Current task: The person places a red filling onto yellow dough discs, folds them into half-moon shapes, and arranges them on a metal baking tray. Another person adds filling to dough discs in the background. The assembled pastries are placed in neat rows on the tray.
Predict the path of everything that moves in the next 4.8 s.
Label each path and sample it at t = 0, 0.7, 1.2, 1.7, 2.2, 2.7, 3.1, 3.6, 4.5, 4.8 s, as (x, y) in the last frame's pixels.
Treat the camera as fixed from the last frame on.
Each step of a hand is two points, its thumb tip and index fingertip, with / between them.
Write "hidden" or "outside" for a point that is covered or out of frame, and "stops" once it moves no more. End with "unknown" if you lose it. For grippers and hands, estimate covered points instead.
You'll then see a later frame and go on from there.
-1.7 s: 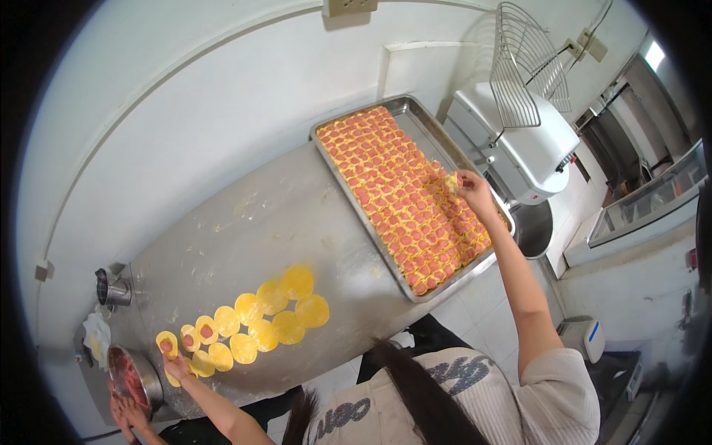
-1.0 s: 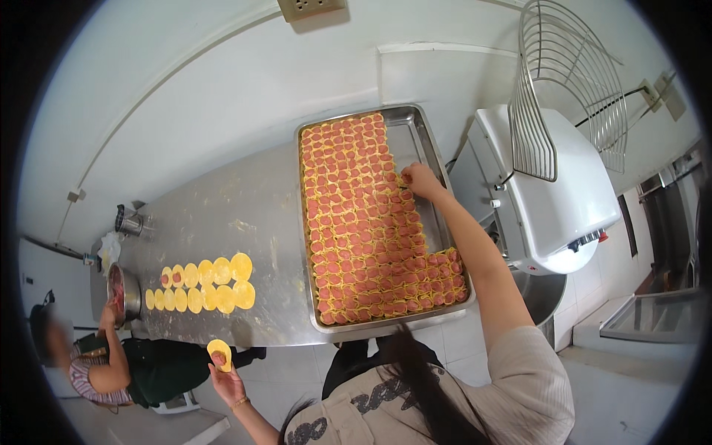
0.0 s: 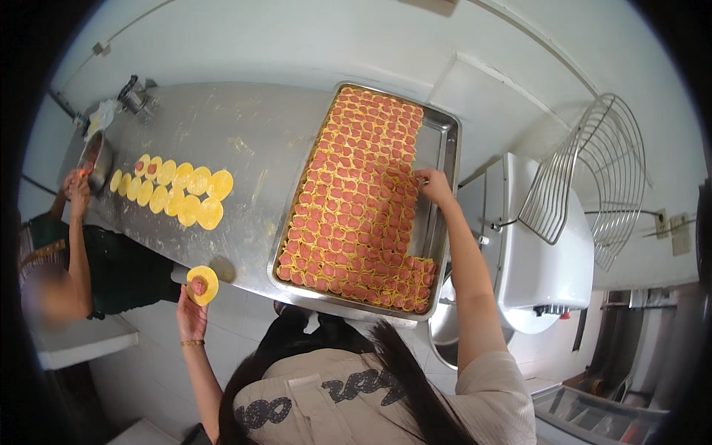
yellow dough disc with red filling: (201, 285) (236, 248) (222, 256) (213, 254) (224, 263) (229, 266) (228, 267) (228, 265) (228, 261) (233, 260)
left hand: (181, 288)/(193, 280) (217, 248)/(227, 238) (226, 261)/(227, 248) (222, 258)/(219, 252) (238, 267)/(232, 262) (249, 275)/(237, 264) (248, 277)/(238, 265) (249, 274)/(241, 262) (250, 269)/(244, 259) (241, 269)/(235, 260)
right hand: (422, 181)/(415, 174) (269, 237)/(265, 233) (242, 256)/(240, 249) (236, 259)/(237, 250) (248, 267)/(245, 252) (255, 266)/(247, 257) (254, 266)/(248, 259) (254, 266)/(245, 258) stops

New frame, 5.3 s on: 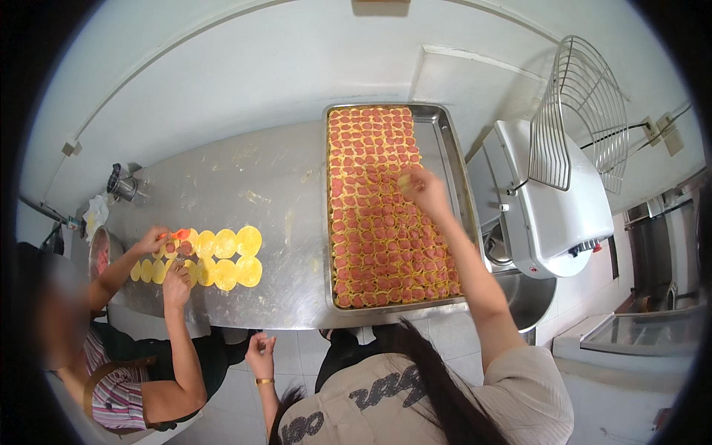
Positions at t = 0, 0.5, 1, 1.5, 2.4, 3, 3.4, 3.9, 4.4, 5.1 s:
yellow dough disc with red filling: (406, 182) (423, 165) stops
yellow dough disc with red filling: (158, 248) (158, 248) (158, 248) (158, 248) (170, 245) (210, 247) (288, 291) (286, 290) (277, 289) (294, 299)
left hand: (272, 339)/(265, 337) (286, 372)/(278, 370) (296, 363)/(289, 359) (291, 362)/(283, 357) (170, 251)/(167, 254) (205, 256)/(207, 245) (280, 296)/(281, 286) (282, 294)/(282, 284) (277, 293)/(275, 293) (296, 307)/(291, 302)
right hand: (404, 190)/(405, 176) (424, 168)/(423, 164) (427, 171)/(419, 168) (429, 170)/(423, 164) (433, 237)/(432, 224) (266, 248)/(264, 245) (303, 284)/(301, 280) (302, 290)/(295, 282) (292, 290)/(290, 282) (309, 305)/(303, 290)

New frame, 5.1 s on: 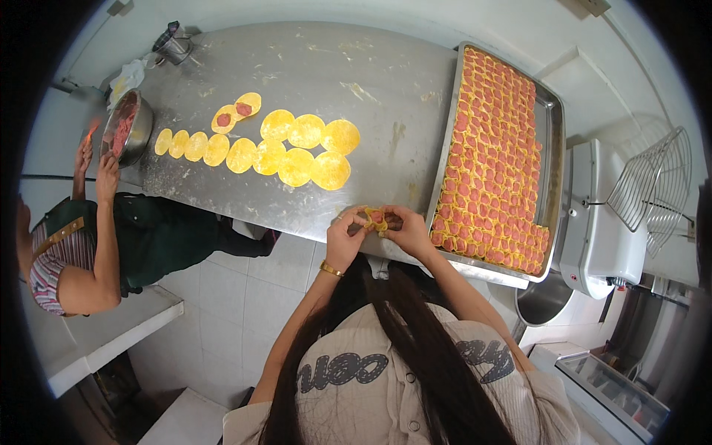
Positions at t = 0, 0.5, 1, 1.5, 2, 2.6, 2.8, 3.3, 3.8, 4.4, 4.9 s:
yellow dough disc with red filling: (376, 219) (380, 225) (378, 225) (377, 223) (380, 222) (379, 217) (380, 221) (447, 214) (557, 156) (529, 135) (529, 136)
yellow dough disc with red filling: (247, 106) (247, 106) (247, 106) (247, 106) (247, 106) (247, 106) (247, 106) (250, 107) (232, 122) (270, 204) (300, 214)
left hand: (367, 228)/(366, 221) (379, 234)/(370, 222) (381, 233)/(372, 220) (376, 231)/(371, 220) (374, 229)/(371, 217) (354, 207)/(354, 196) (263, 134)/(261, 132) (243, 116)/(233, 119) (217, 125)/(224, 121) (249, 214)/(255, 202) (270, 226)/(281, 216)
right hand: (384, 230)/(382, 212) (392, 227)/(387, 219) (390, 224)/(382, 215) (387, 225)/(378, 214) (392, 223)/(386, 210) (386, 222)/(381, 210) (388, 225)/(381, 214) (447, 224)/(448, 206) (550, 162)/(555, 151) (524, 139)/(522, 133) (528, 140)/(522, 132)

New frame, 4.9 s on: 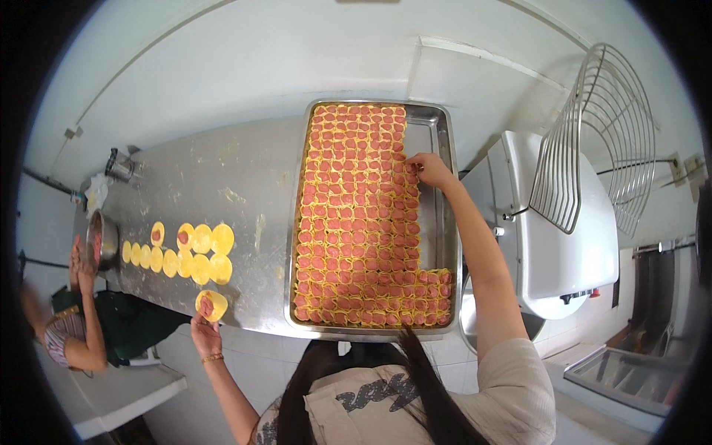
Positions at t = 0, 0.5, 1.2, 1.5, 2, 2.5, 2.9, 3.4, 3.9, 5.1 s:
yellow dough disc with red filling: (210, 305) (224, 305) (250, 291) (234, 297) (246, 301) (238, 300) (239, 302) (248, 308) stops
left hand: (194, 316)/(200, 307) (209, 314)/(215, 306) (237, 295)/(244, 282) (222, 299)/(225, 288) (238, 302)/(242, 293) (236, 301)/(234, 299) (243, 311)/(235, 304) (257, 312)/(252, 309) (262, 313)/(257, 304) (264, 314)/(259, 306)
right hand: (418, 172)/(408, 166) (423, 170)/(413, 161) (326, 213)/(323, 204) (245, 290)/(245, 291) (260, 298)/(255, 289) (249, 297)/(249, 290) (259, 299)/(258, 293) (266, 307)/(259, 293) (271, 305)/(264, 298) (271, 308)/(265, 302)

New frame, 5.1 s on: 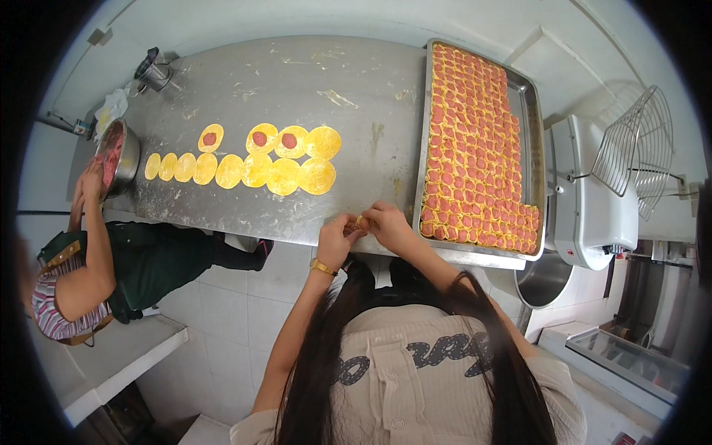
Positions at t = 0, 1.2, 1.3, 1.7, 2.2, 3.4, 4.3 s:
yellow dough disc with red filling: (360, 224) (362, 215) (364, 214) (362, 218) (539, 109) (513, 107) (514, 109)
left hand: (363, 231)/(357, 221) (361, 224)/(357, 214) (360, 224)/(356, 214) (353, 226)/(349, 216) (318, 250)/(311, 242) (346, 282)/(338, 274) (324, 238)/(317, 234)
right hand: (373, 223)/(366, 216) (374, 217)/(363, 207) (374, 216)/(364, 206) (365, 221)/(355, 213) (516, 113)/(520, 104) (501, 113)/(494, 106) (520, 115)/(520, 103)

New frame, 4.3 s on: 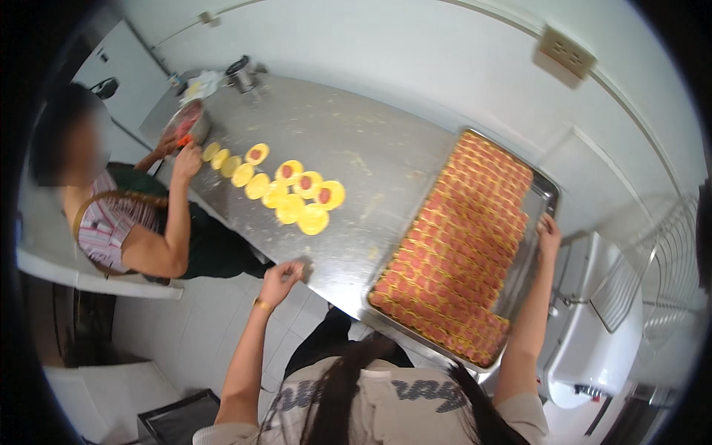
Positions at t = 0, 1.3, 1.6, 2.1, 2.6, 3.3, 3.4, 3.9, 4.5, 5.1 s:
yellow dough disc with red filling: (257, 155) (319, 216) (339, 258) (343, 256) (339, 253) (338, 264) stops
left hand: (299, 272)/(297, 267) (306, 204)/(317, 204) (331, 248)/(338, 250) (335, 257)/(338, 253) (329, 257)/(332, 250) (337, 270)/(337, 256) (335, 272)/(338, 259) (337, 274)/(336, 262) (338, 272)/(339, 263) (339, 267)/(341, 257)
right hand: (538, 225)/(542, 213) (342, 230)/(339, 229) (353, 261)/(353, 258) (352, 264)/(356, 258) (349, 265)/(355, 257) (350, 270)/(348, 257) (352, 274)/(349, 261) (351, 276)/(348, 264) (347, 272)/(345, 258) (349, 273)/(346, 257)

